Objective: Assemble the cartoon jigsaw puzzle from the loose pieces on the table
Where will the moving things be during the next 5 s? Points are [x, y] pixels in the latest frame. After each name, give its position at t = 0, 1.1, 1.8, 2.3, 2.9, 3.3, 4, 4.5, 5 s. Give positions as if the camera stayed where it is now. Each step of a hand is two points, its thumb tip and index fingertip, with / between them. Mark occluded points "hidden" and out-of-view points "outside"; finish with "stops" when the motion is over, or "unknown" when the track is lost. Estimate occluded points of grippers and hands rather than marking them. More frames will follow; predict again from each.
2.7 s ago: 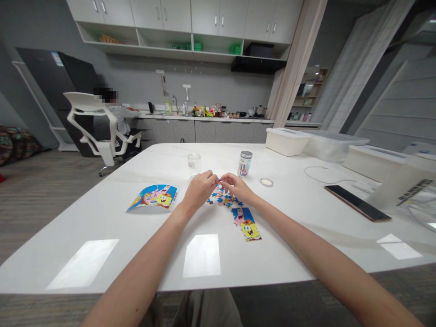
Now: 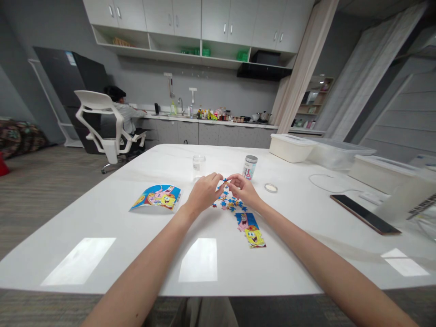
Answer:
small blue jigsaw piece: [225, 180] [227, 180] [235, 189] [238, 183] [232, 186] stops
left hand: [222, 184]/[222, 182] [223, 185]/[222, 183] [213, 195]/[213, 194] [200, 189]/[202, 192] [211, 193]/[213, 191] [212, 190]/[211, 195] [205, 191]/[209, 190] [205, 193]/[211, 188] [214, 192]/[208, 184]
right hand: [227, 184]/[227, 181] [227, 185]/[227, 182] [236, 193]/[234, 192] [242, 185]/[236, 186] [236, 190]/[231, 187] [237, 190]/[233, 190] stops

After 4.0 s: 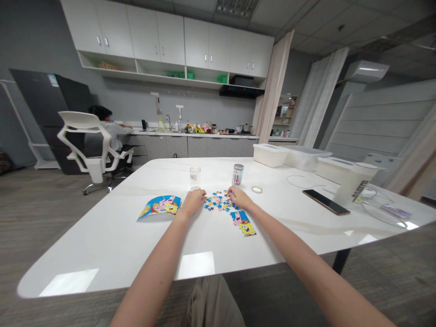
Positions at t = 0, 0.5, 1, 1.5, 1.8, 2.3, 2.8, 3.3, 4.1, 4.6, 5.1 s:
left hand: [203, 198]/[206, 197] [203, 199]/[207, 194] [210, 197]/[205, 191] [212, 197]/[206, 190] [212, 197]/[207, 189] [211, 194]/[208, 189] [213, 197]/[208, 190] [215, 204]/[214, 197] [214, 209]/[214, 200] stops

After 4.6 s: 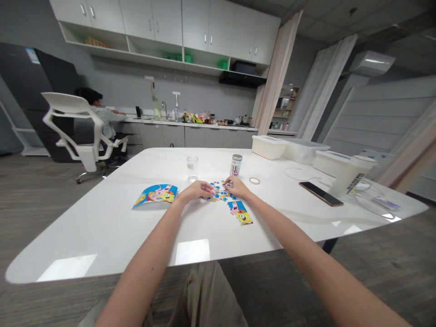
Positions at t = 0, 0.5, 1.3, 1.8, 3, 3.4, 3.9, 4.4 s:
left hand: [212, 197]/[212, 191] [212, 200]/[212, 192] [197, 188]/[198, 182] [204, 189]/[206, 186] [211, 196]/[211, 194] [209, 194]/[209, 192] [213, 198]/[211, 193] [210, 193]/[211, 191]

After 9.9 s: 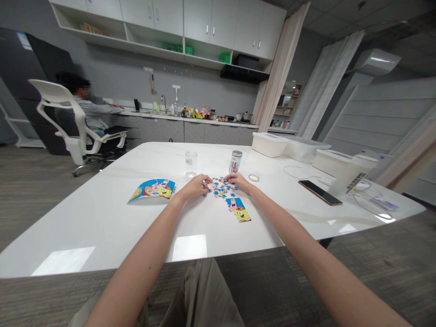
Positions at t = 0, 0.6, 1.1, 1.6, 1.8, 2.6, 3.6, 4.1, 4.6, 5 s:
small blue jigsaw piece: [224, 179] [224, 179] [223, 178] [215, 178] stops
left hand: [205, 191]/[211, 185] [207, 192]/[211, 185] [212, 187]/[212, 181] [217, 180]/[212, 177] [218, 181]/[214, 178] stops
right hand: [229, 183]/[225, 181] [229, 183]/[225, 181] [227, 179]/[223, 178] [219, 180]/[218, 182] [219, 179]/[219, 181] [223, 178]/[221, 182] [220, 181]/[220, 184] stops

